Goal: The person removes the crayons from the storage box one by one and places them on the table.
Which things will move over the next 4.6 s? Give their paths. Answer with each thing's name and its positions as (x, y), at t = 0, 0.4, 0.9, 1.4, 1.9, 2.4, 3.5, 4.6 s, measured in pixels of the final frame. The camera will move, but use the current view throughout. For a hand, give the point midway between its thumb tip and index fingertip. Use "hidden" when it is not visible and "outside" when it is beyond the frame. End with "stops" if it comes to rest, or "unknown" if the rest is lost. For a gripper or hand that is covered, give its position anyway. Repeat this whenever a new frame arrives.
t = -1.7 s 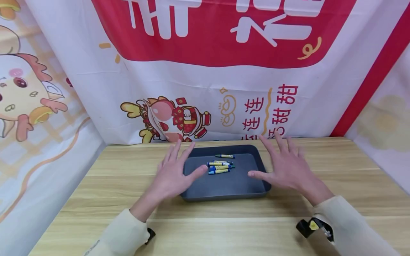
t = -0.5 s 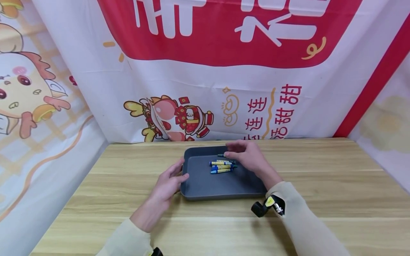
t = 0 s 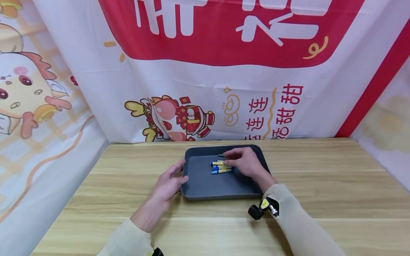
yellow-wrapped crayon with dark tip: hidden hidden hidden (225, 163) (225, 163) (224, 160) (237, 145) (271, 143)
right hand: (221, 158) (219, 162) (219, 163) (218, 163) (218, 164) (219, 160) (236, 145) (270, 142)

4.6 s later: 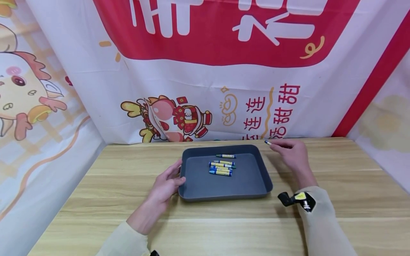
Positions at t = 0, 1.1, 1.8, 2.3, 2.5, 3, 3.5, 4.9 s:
yellow-wrapped crayon with dark tip: (268, 143) (274, 153) (273, 153) (278, 156) stops
right hand: (267, 142) (272, 153) (272, 153) (270, 144) (267, 141) (248, 139) (230, 146) (217, 161)

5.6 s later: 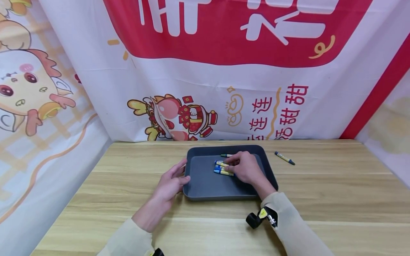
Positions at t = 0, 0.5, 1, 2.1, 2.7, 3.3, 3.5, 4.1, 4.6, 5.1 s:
yellow-wrapped crayon with blue end: (222, 164) (222, 163) (228, 155) (259, 141) (275, 141) (284, 147) (286, 148) (286, 152) stops
right hand: (222, 165) (223, 163) (229, 156) (260, 141) (274, 142) (283, 148) (285, 149) (285, 152) stops

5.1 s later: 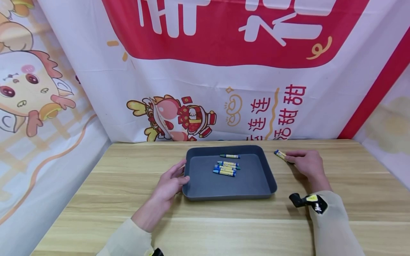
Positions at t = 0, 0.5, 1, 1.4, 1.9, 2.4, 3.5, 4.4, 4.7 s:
right hand: (283, 154) (283, 154) (277, 143) (267, 140) (249, 142) (234, 151) (227, 161) stops

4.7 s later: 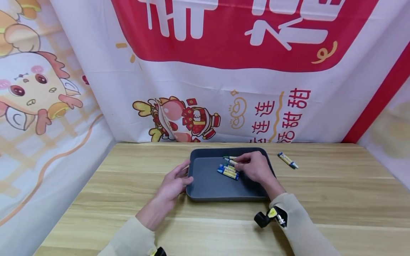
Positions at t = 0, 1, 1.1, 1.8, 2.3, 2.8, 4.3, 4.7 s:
yellow-wrapped pale green crayon: (232, 162) (257, 151) (263, 149) (285, 149) (291, 154) (291, 158) hidden hidden
right hand: (232, 162) (256, 150) (261, 150) (283, 149) (290, 155) (289, 158) (263, 139) (248, 140)

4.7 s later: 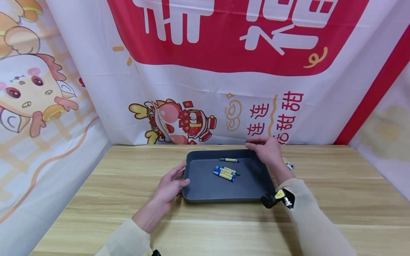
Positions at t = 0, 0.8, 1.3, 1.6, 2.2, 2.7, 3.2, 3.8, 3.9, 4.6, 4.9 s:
yellow-wrapped dark green crayon: (229, 160) (229, 160) (229, 160) (229, 161) (229, 161) (231, 154) (248, 149) (273, 147) (278, 147) (287, 157) (287, 158)
right hand: (244, 142) (232, 151) (230, 157) (229, 159) (229, 161) (232, 154) (248, 150) (272, 148) (276, 148) (287, 157) (287, 158)

